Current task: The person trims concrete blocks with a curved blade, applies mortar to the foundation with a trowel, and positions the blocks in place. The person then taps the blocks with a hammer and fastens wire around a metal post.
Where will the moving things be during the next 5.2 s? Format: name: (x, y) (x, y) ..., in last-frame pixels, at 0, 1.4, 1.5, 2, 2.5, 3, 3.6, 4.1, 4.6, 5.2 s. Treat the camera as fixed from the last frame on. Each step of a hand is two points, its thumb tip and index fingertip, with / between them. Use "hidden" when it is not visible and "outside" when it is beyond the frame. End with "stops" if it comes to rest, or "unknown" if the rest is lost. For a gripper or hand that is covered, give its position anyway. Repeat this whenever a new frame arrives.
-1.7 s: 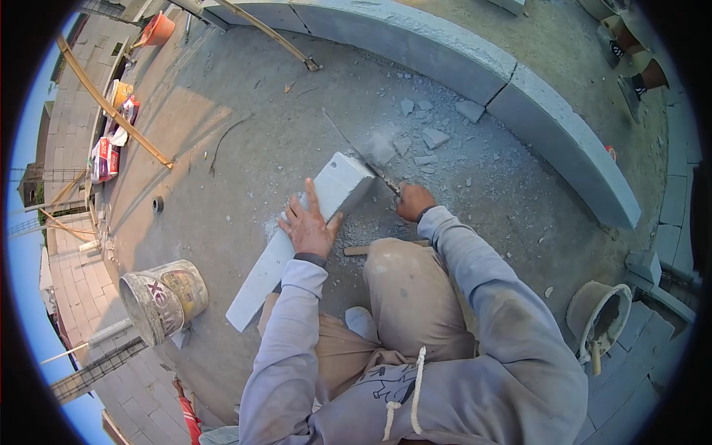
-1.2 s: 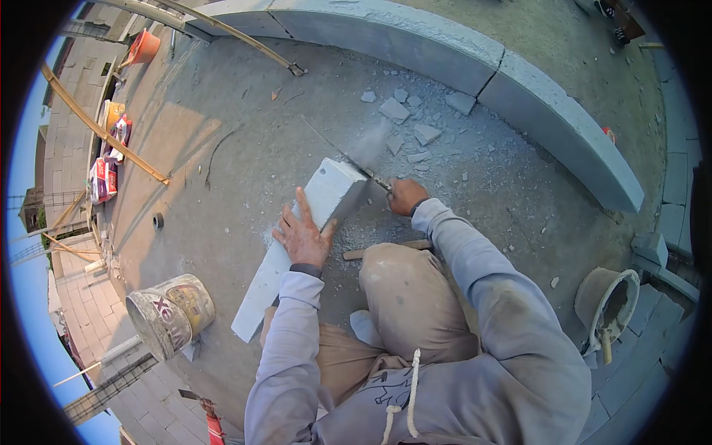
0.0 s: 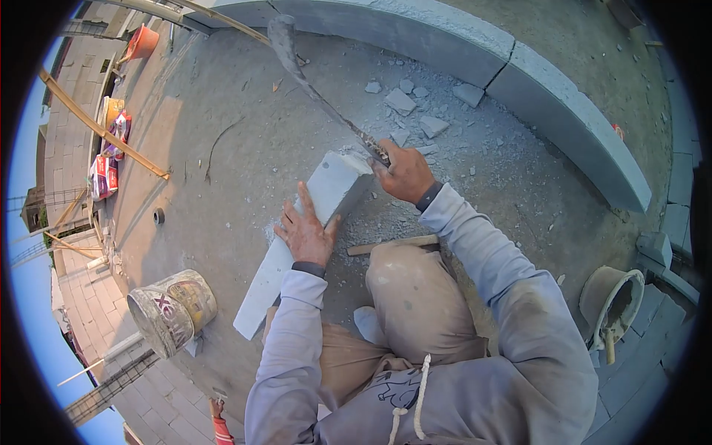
curved metal blade: (325, 105) (389, 145) (413, 148) (440, 161) (440, 161) (440, 161) (440, 161) (440, 161) (440, 161) hidden
small concrete block: (654, 247) (654, 247) (654, 247) (654, 247) (654, 247) (654, 247) (660, 243) (665, 240) hidden (574, 362)
right hand: (375, 167)/(381, 156) (421, 192)/(426, 186) (442, 195)/(450, 190) (489, 318)/(501, 311) (563, 416)/(563, 414) (672, 255)/(678, 247) (665, 231)/(669, 220) (671, 235)/(674, 220) unknown

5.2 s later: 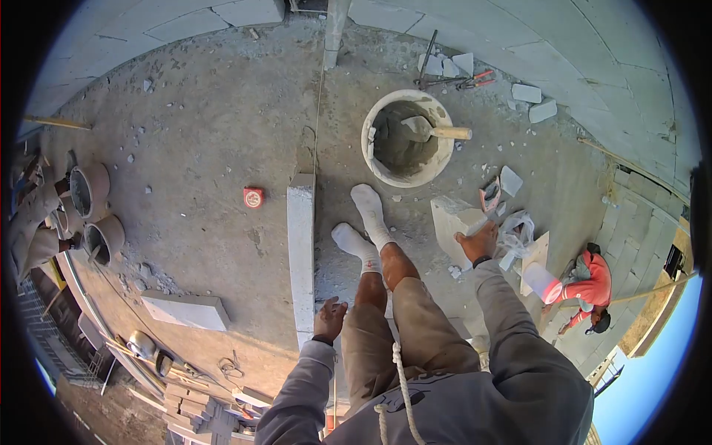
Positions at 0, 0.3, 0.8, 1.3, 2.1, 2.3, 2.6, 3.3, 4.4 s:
small concrete block: (458, 227) (452, 204) (456, 212) stops
wooden-handled trowel: (432, 131) (432, 131) (432, 130) (438, 124) (388, 150) (393, 147) (394, 159) (287, 93) (301, 65)
left hand: (346, 305)/(337, 299) (355, 289)/(346, 284) (380, 258)/(371, 255) (365, 251)/(355, 245) (247, 235)/(244, 229) (271, 242)/(268, 237) (272, 252)/(270, 247) (244, 223)/(244, 221) (232, 182)/(241, 186)
right hand: (459, 236)/(486, 222) (444, 197)/(465, 191) (442, 136)/(443, 126) (440, 135)/(443, 133) (382, 157)/(386, 161) (384, 152)/(388, 155) (383, 166)/(387, 168) (274, 104)/(278, 104) (290, 69)/(304, 71)

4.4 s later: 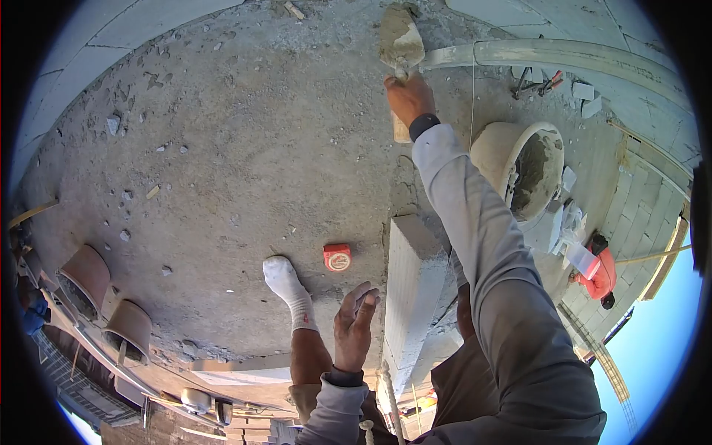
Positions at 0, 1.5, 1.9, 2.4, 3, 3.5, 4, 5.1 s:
wooden-handled trowel: (402, 69) (420, 123) (410, 131) (404, 108) (403, 86) (399, 104) (422, 205) (511, 194)
left hand: (371, 296)/(370, 287) (384, 308)/(380, 296) (387, 309)/(382, 297) (386, 310)/(382, 299) (380, 303)/(375, 291) (380, 295)/(377, 285) (391, 293)/(388, 284) (420, 286)/(411, 278)
right hand: (391, 76)/(406, 78) (405, 147)/(426, 129) (394, 143)/(416, 136) (391, 116)/(398, 125) (394, 91)/(397, 109) (391, 109)/(392, 122) (423, 219)/(423, 229) (507, 200)/(511, 199)

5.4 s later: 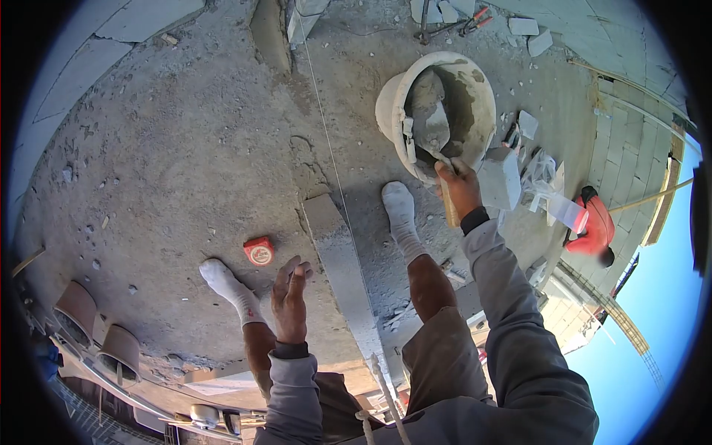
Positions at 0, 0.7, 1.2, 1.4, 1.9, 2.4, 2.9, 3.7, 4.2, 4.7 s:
wooden-handled trowel: (437, 154) (291, 169) (303, 153) (307, 157) (296, 146) (280, 203) (248, 121) (283, 207) (284, 200) (267, 198)
left hand: (296, 269)/(299, 261) (248, 291)/(257, 279) (235, 295)/(245, 283) (230, 294)/(242, 280) (235, 292)/(245, 279) (227, 295)/(239, 280) (201, 292)/(213, 282) unknown
right hand: (437, 164)/(438, 168) (287, 196)/(299, 188) (294, 183)/(314, 157) (296, 178)/(315, 158) (293, 152)/(303, 159) (277, 210)/(279, 221) (239, 119)/(243, 129) (272, 207)/(282, 215) (274, 204)/(286, 209) (260, 195)/(260, 202)

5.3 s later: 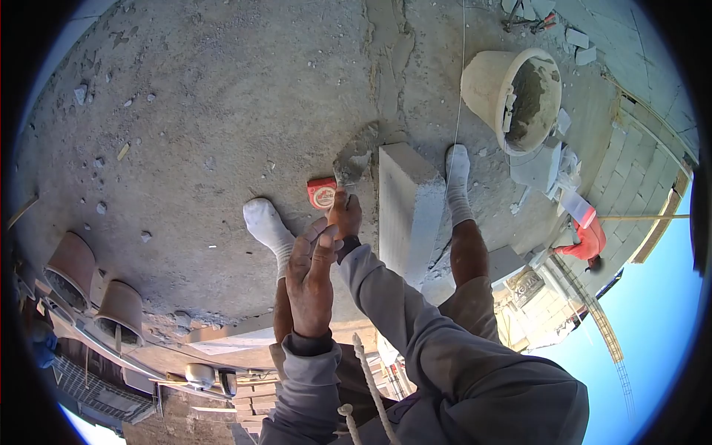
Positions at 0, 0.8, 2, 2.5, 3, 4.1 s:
wooden-handled trowel: (344, 184) (560, 148) (545, 158) (457, 160) (459, 158) (449, 154)
left hand: (323, 236)/(329, 224) (351, 257)/(347, 251) (377, 273)/(364, 266) (355, 278)/(347, 272) (384, 264)/(368, 259) (381, 267)/(366, 264)
right hand: (340, 188)/(336, 201) (562, 159)/(566, 153) (537, 178)/(537, 184) (460, 182)/(464, 173) (474, 176)/(470, 164) (465, 171)/(460, 160)

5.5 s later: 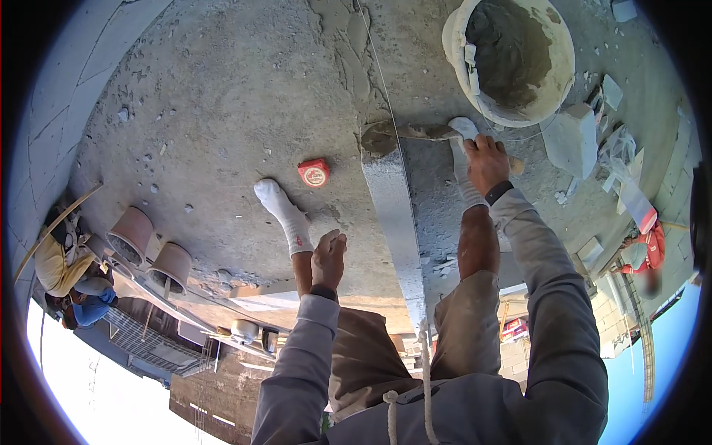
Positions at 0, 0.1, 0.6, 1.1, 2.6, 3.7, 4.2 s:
wooden-handled trowel: (452, 133) (457, 128) (450, 138) (404, 124) (367, 171) (385, 125) (356, 150)
left hand: (341, 237)/(338, 233) (342, 237)/(339, 233) (342, 238)/(339, 233) (338, 245)/(335, 241) (335, 254)/(339, 249) (298, 254)/(312, 246) (300, 254)/(312, 247)
right hand: (472, 158)/(469, 149) (476, 156)/(473, 146) (472, 165)/(470, 153) (410, 128)/(426, 130) (392, 190)/(415, 165) (387, 118)/(396, 95) (356, 142)/(365, 131)

